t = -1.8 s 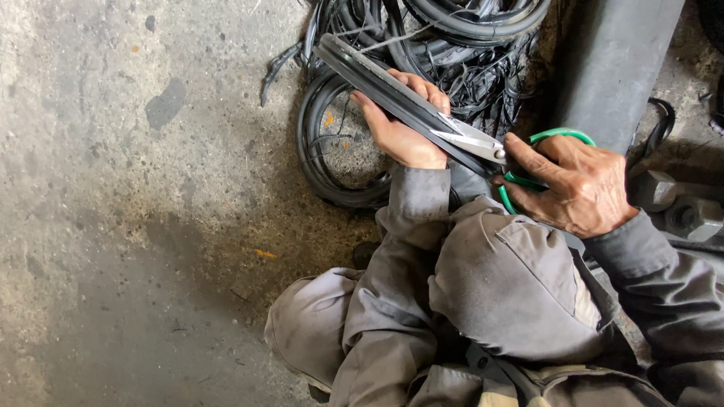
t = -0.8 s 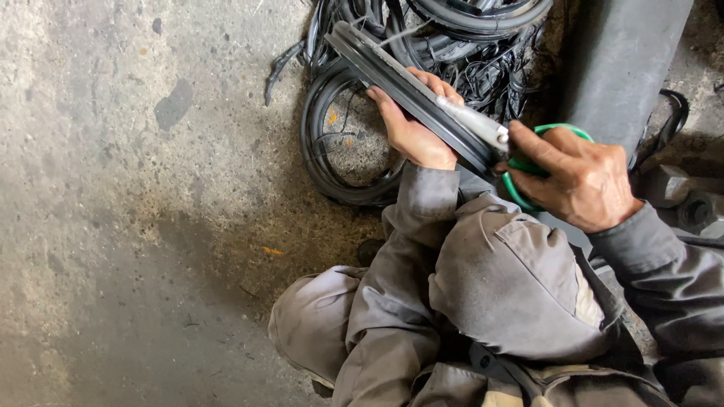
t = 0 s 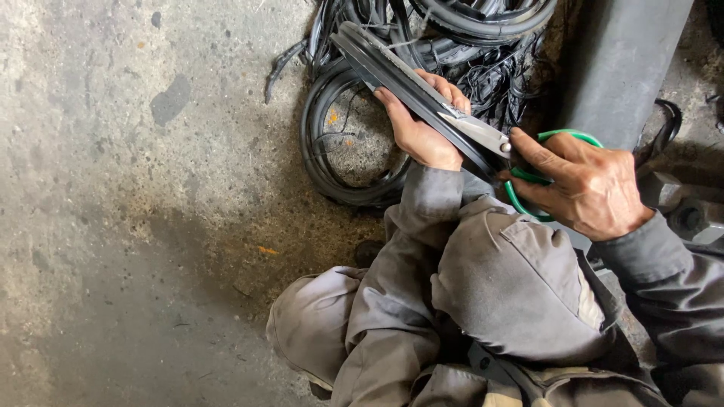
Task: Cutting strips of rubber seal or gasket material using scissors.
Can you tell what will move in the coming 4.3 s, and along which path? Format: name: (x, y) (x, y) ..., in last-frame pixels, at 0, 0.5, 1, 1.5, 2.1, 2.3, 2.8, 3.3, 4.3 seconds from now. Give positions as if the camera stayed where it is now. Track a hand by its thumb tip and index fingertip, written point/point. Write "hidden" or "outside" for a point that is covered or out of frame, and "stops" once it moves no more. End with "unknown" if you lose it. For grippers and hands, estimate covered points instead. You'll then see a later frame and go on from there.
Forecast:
green-handled scissors: (508, 150) (502, 157) (517, 167) (512, 165) (506, 162) (506, 161) (507, 156) (509, 153) (506, 162)
black rubber gasket ring: (414, 102) (412, 108) (399, 119) (409, 115) (408, 110) (408, 108) (409, 105) (413, 105) (403, 119)
left hand: (374, 92)/(426, 78) (353, 82)/(411, 72) (334, 103)/(388, 80) (344, 102)/(400, 82) (349, 100)/(402, 81) (351, 99)/(404, 80) (360, 99)/(408, 77) (363, 93)/(414, 79) (343, 116)/(395, 85)
right hand: (509, 183)/(515, 131) (513, 187)/(512, 138) (523, 191)/(526, 144) (512, 191)/(518, 144) (510, 191)/(511, 141) (509, 189)/(513, 142) (509, 188)/(513, 138) (508, 183)/(515, 134) (509, 191)/(510, 140)

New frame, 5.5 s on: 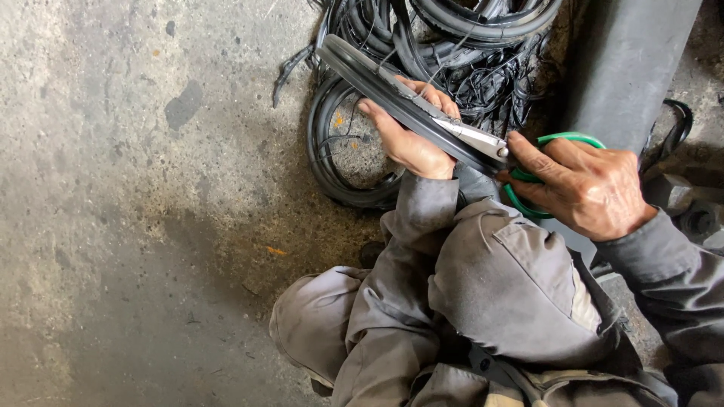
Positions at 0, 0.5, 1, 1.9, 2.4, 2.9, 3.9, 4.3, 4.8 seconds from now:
green-handled scissors: (506, 155) (508, 152) (517, 161) (508, 160) (508, 157) (508, 154) (520, 163) (513, 160) (511, 159)
left hand: (358, 107)/(411, 84) (369, 109)/(415, 81) (343, 103)/(397, 76) (355, 107)/(406, 82) (363, 107)/(415, 81) (371, 105)/(423, 83) (337, 105)/(396, 78) (338, 114)/(392, 88) (351, 110)/(405, 80)
right hand: (510, 184)/(511, 135) (513, 183)/(514, 133) (522, 186)/(523, 138) (511, 187)/(511, 138) (511, 187)/(513, 136) (509, 184)/(515, 134) (527, 194)/(525, 139) (514, 184)/(518, 134) (506, 184)/(513, 129)

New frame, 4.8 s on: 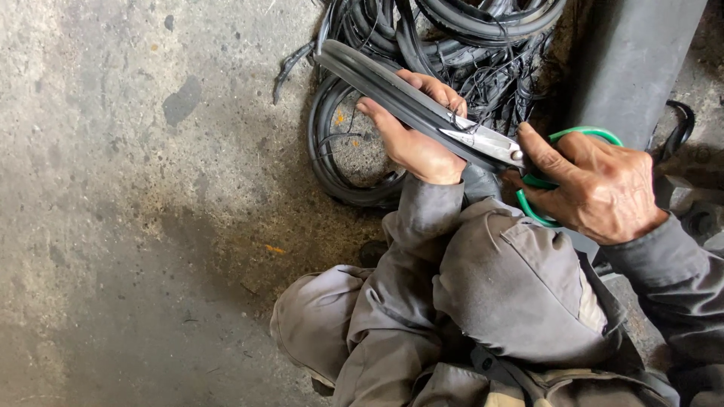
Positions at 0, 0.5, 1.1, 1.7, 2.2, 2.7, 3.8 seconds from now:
green-handled scissors: (519, 158) (519, 153) (555, 115) (510, 158) (513, 157) (540, 141) (524, 143)
left hand: (358, 106)/(412, 77) (364, 106)/(421, 81) (358, 101)/(412, 78) (349, 103)/(398, 81) (353, 100)/(408, 81) (357, 101)/(408, 78) (368, 100)/(420, 79)
right hand: (514, 184)/(523, 127) (514, 181)/(525, 122) (531, 157)/(568, 83) (512, 182)/(515, 130) (520, 181)/(515, 130) (523, 182)/(548, 112) (522, 173)/(530, 115)

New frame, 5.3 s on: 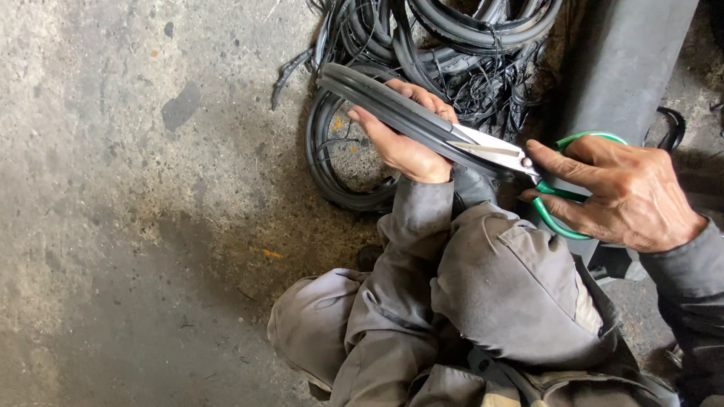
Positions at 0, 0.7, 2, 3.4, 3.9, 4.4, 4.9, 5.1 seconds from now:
green-handled scissors: (529, 165) (519, 161) (519, 160) (510, 168) (503, 157) (538, 125) (543, 168) (560, 147)
black rubber gasket ring: (412, 119) (416, 114) (419, 113) (388, 121) (392, 115) (419, 112) (433, 120) (435, 112)
left hand: (348, 113)/(408, 91) (364, 109)/(423, 88) (368, 103)/(423, 83) (329, 120)/(383, 95) (336, 113)/(390, 90) (399, 116)/(456, 94) (355, 83)/(405, 57) (397, 71)/(467, 64)
right hand: (541, 201)/(532, 145) (522, 196)/(520, 139) (521, 191)/(522, 138) (512, 198)/(520, 144) (507, 186)/(507, 138) (515, 170)/(543, 103) (529, 195)/(533, 141) (544, 187)/(549, 130)

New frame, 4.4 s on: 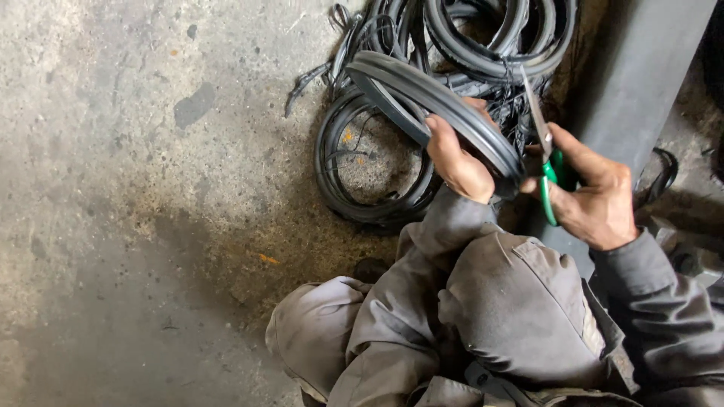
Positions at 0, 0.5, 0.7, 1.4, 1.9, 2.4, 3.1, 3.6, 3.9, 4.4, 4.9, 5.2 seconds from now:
green-handled scissors: (546, 145) (545, 187) (562, 169) (535, 160) (537, 155) (542, 150) (552, 149) (555, 178) (577, 170) (559, 159) (549, 153) (551, 150)
black rubber gasket ring: (436, 122) (448, 131) (455, 122) (448, 80) (451, 85) (459, 87) (463, 87) (474, 111) (464, 103) (461, 99) (460, 96) (463, 94)
left hand: (418, 124)/(472, 110) (377, 90)/(428, 70) (424, 80)/(489, 80) (448, 95)/(481, 70) (451, 93)/(482, 69) (462, 99)/(486, 74) (470, 106)/(486, 87) (440, 85)/(471, 58) (458, 95)/(487, 74) (464, 104)/(484, 81) (460, 107)/(480, 85) (465, 105)/(485, 81)
right hand: (522, 185)/(552, 125) (531, 212)/(537, 161) (545, 206)/(552, 153) (519, 189)/(548, 132) (522, 187)/(549, 133) (529, 183)/(555, 133) (533, 177)/(569, 120) (550, 203)/(567, 158) (564, 197)/(590, 147) (552, 193)/(575, 145) (544, 188)/(564, 140) (546, 184)/(566, 138)

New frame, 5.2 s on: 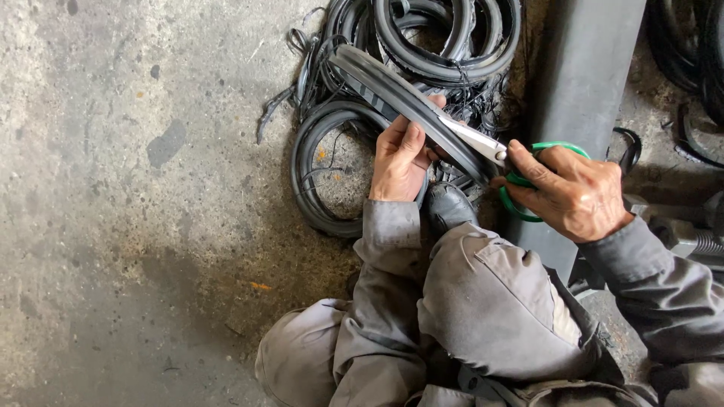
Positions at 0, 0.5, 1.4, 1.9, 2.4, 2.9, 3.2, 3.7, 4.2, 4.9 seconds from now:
black rubber gasket ring: (412, 114) (420, 115) stops
left hand: (414, 125)/(431, 100) (429, 129)/(442, 105) (429, 131)/(444, 108) (435, 130)/(452, 113) (410, 127)/(422, 92) (424, 125)/(430, 99) (416, 126)/(422, 99) (417, 124)/(423, 94) (420, 130)/(423, 101) (432, 135)/(434, 108)

